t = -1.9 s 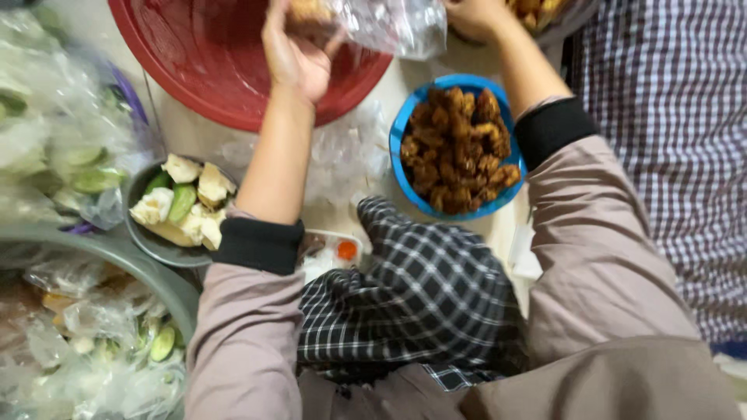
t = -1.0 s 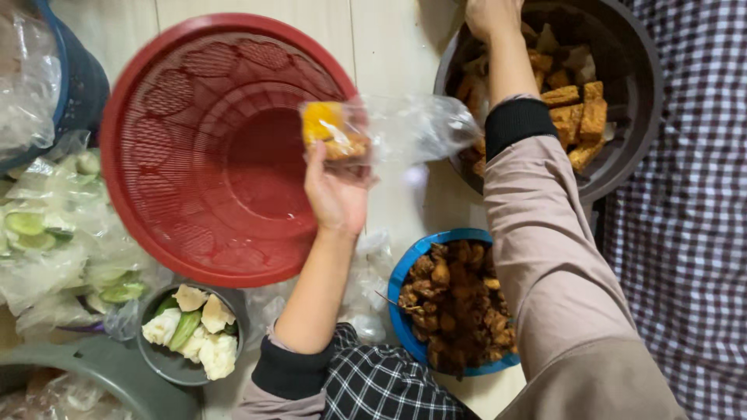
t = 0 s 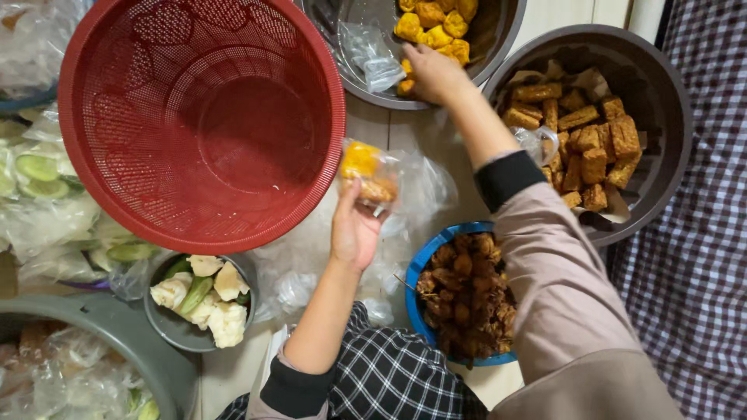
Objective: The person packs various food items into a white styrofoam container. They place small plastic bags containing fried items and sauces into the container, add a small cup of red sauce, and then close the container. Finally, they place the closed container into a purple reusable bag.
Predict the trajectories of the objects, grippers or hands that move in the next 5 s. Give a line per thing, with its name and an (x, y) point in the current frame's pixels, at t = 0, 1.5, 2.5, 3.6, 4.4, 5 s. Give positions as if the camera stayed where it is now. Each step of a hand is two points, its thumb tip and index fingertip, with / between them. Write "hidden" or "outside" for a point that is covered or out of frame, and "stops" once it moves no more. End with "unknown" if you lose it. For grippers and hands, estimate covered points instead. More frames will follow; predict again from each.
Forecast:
clear plastic bag of fried food: (376, 177) (356, 195) (365, 175) (368, 173) (375, 196) (383, 262)
grey basin of yellow tofu: (418, 41) (416, 72) stops
small crumpled clear plastic bag: (371, 55) (406, 138) (412, 55) (476, 67) (441, 203) (415, 244)
yellow tofu piece: hidden hidden hidden (452, 68) (408, 197) hidden
fried tempeh piece: (376, 190) (359, 204) hidden (363, 186) hidden hidden
left hand: (354, 181)/(362, 164) (430, 190)/(427, 184) (382, 196)/(380, 188) (403, 181)/(402, 162) (374, 190)/(371, 191) (377, 246)/(380, 238)
right hand: (411, 90)/(404, 47) (430, 150)/(418, 125) (405, 64)/(403, 57) (468, 59)/(469, 66) (423, 203)/(430, 185) (413, 258)/(397, 239)

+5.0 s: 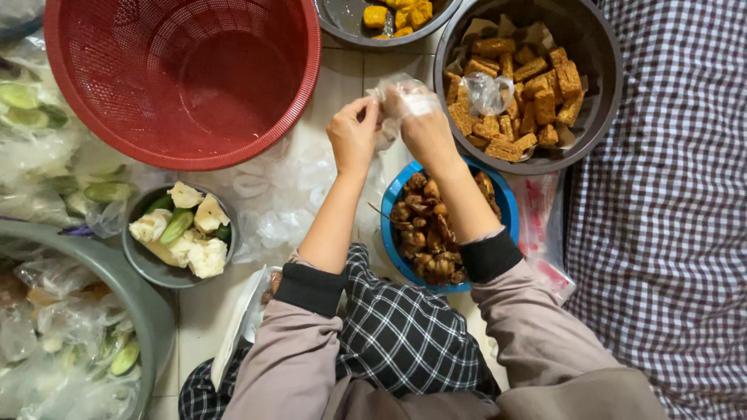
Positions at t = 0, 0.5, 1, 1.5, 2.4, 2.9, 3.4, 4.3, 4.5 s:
clear plastic bag of fried food: (379, 121) (369, 150) (358, 177) (356, 175) (365, 220) (335, 207) (324, 233) (340, 220) (338, 239)
small crumpled clear plastic bag: (407, 99) (395, 138) (389, 186) (414, 166) (402, 185) (389, 198) (402, 196) hidden hidden
yellow tofu piece: hidden hidden hidden hidden (357, 221) (328, 207) (322, 229) (331, 219) (337, 222)
fried tempeh piece: hidden hidden hidden hidden (381, 260) (336, 243) (333, 262) (336, 253) (340, 256)
left hand: (375, 99)/(376, 99) (359, 131)/(365, 127) (348, 164)/(357, 156) (304, 185)/(317, 163) (341, 230)/(365, 207) (293, 244)/(312, 210) (325, 268)/(299, 215) (321, 249)/(334, 230) (322, 251)/(334, 231)
right hand: (406, 111)/(393, 84) (386, 149)/(388, 124) (374, 192)/(370, 169) (386, 168)/(380, 165) (383, 185)/(376, 182) (383, 210)/(369, 206) (385, 194)/(377, 188) (415, 212)/(406, 193) (411, 216)/(404, 216)

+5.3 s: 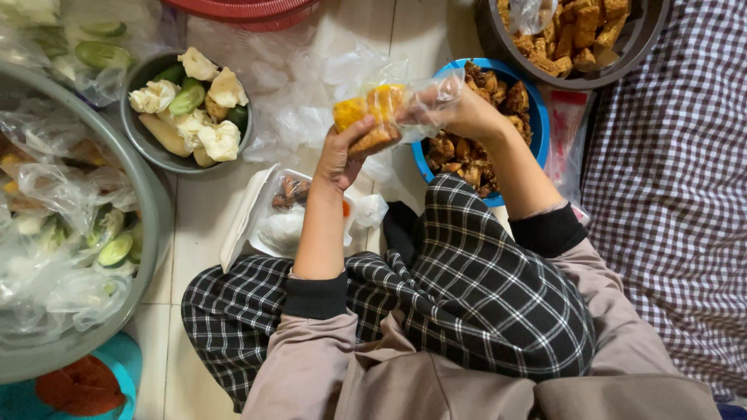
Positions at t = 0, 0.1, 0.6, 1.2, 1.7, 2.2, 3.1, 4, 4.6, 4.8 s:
yellow tofu piece: (386, 100) (388, 99) (398, 94) (394, 110) (391, 122) (381, 118) (376, 129) (382, 113) (370, 109) (370, 108)
fried tempeh piece: (376, 140) (379, 139) (384, 133) (380, 126) (372, 115) (370, 100) (395, 98) (521, 53) (510, 37) (550, 36)
left hand: (366, 119)/(374, 106) (368, 118)/(375, 107) (356, 107)/(388, 108) (362, 107)/(378, 125) (354, 122)/(347, 99) (338, 118)/(341, 118) (336, 130)/(362, 115) (351, 122)/(377, 109) (345, 123)/(366, 113) (346, 125)/(363, 115)
right hand: (411, 111)/(403, 114) (407, 125)/(401, 118) (409, 135)/(390, 113) (403, 118)/(396, 93) (392, 101)/(388, 94) (403, 103)/(393, 97) (417, 101)/(426, 85) (552, 52)/(539, 48) (554, 32)/(555, 17) (577, 30)/(583, 22)

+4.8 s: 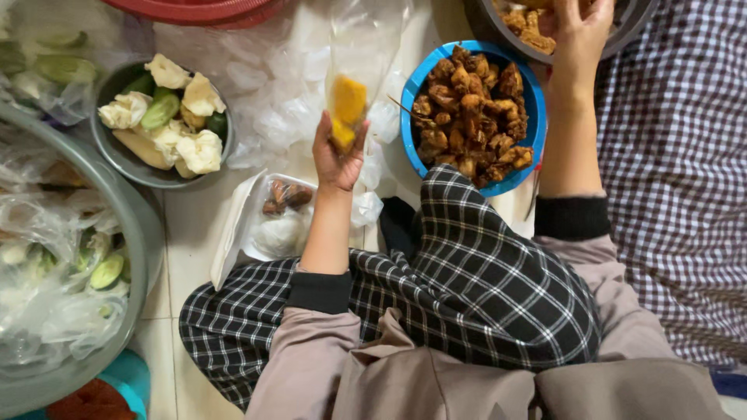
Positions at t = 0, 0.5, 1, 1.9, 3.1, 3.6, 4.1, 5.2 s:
clear plastic bag of fried food: (351, 91) (339, 102) (361, 97) (365, 94) (370, 88) (367, 82) (366, 85) (339, 104)
yellow tofu piece: (348, 97) (336, 104) (358, 95) (363, 88) (362, 89) (360, 87) hidden hidden
fried tempeh piece: hidden (553, 33) (514, 7) (403, 73) (409, 60) (388, 47) (377, 74) (353, 99)
left hand: (325, 117)/(341, 105) (328, 118)/(342, 98) (352, 112)/(349, 89) (345, 105)/(349, 80) (320, 109)/(331, 65) (316, 103)/(336, 60) (323, 106)/(350, 84) (316, 99)/(335, 78)
right hand: outside (564, 38)/(583, 35) (556, 2)/outside (400, 61)/(404, 32) (433, 22)/(441, 10) (437, 2)/outside (421, 32)/(432, 25) (384, 114)/(391, 38)

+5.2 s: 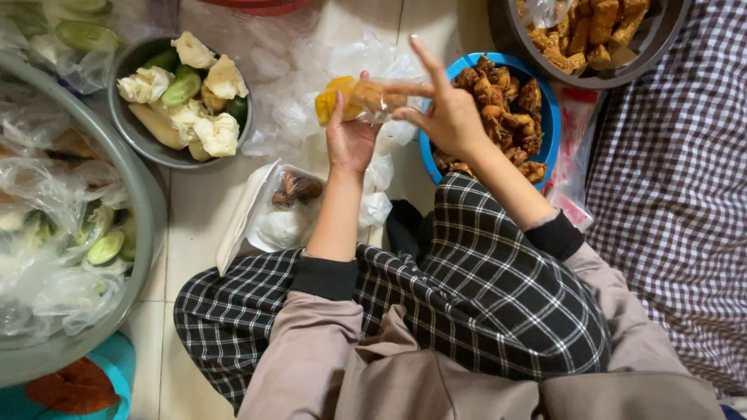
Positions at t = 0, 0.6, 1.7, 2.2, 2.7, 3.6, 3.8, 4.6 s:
clear plastic bag of fried food: (360, 100) (353, 117) (370, 96) (375, 97) (371, 91) (347, 97) (343, 87) (363, 88)
fried tempeh piece: (373, 97) (356, 120) (370, 98) (371, 96) (373, 94) (343, 93) hidden hidden
left hand: (336, 93)/(356, 75) (379, 127)/(358, 114) (346, 89)/(357, 87) (349, 85)/(366, 85) (356, 89)/(366, 82) (336, 96)/(346, 93) (354, 88)/(340, 83) (365, 66)/(362, 69)
right hand: (403, 114)/(422, 40) (386, 119)/(370, 66) unknown

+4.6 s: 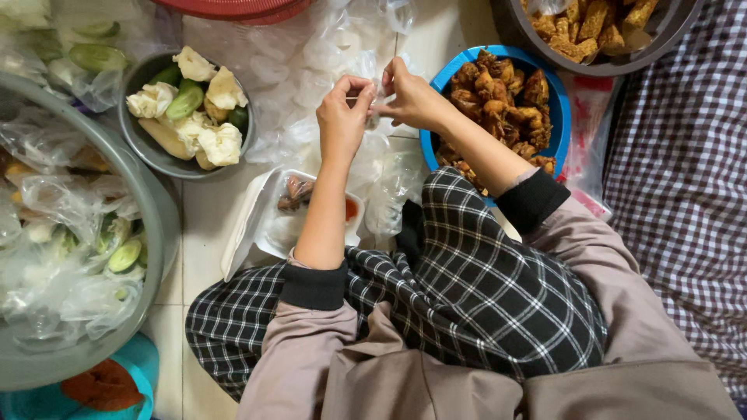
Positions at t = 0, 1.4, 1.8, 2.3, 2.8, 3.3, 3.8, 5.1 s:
clear plastic bag of fried food: (372, 105) (409, 89) (435, 258) (375, 396) (407, 415) (438, 390) (448, 293) (416, 270)
yellow tofu piece: hidden hidden (444, 278) (379, 406) outside (438, 387) (456, 277) (417, 252)
fried tempeh piece: hidden hidden hidden hidden hidden hidden (443, 298) (414, 277)
fried tempeh piece: hidden (422, 92) (416, 227) (378, 378) (416, 402) (426, 345) (432, 310) (409, 291)
small cup of red sauce: (350, 209) (350, 209) (350, 209) (350, 209) (350, 209) (350, 209) (350, 209) (372, 263)
left hand: (372, 85)/(370, 88) (369, 80)/(360, 25) (432, 223)/(436, 184) (360, 348)/(383, 320) (388, 392)/(407, 364) (394, 355)/(439, 355) (410, 362)/(402, 362) (373, 284)/(356, 273)
right hand: (374, 110)/(385, 79) (415, 88)/(400, 58) (453, 230)/(426, 179) (347, 404)/(341, 365) (395, 397)/(386, 396) outside/(428, 385) (453, 295)/(446, 282) (423, 270)/(427, 256)

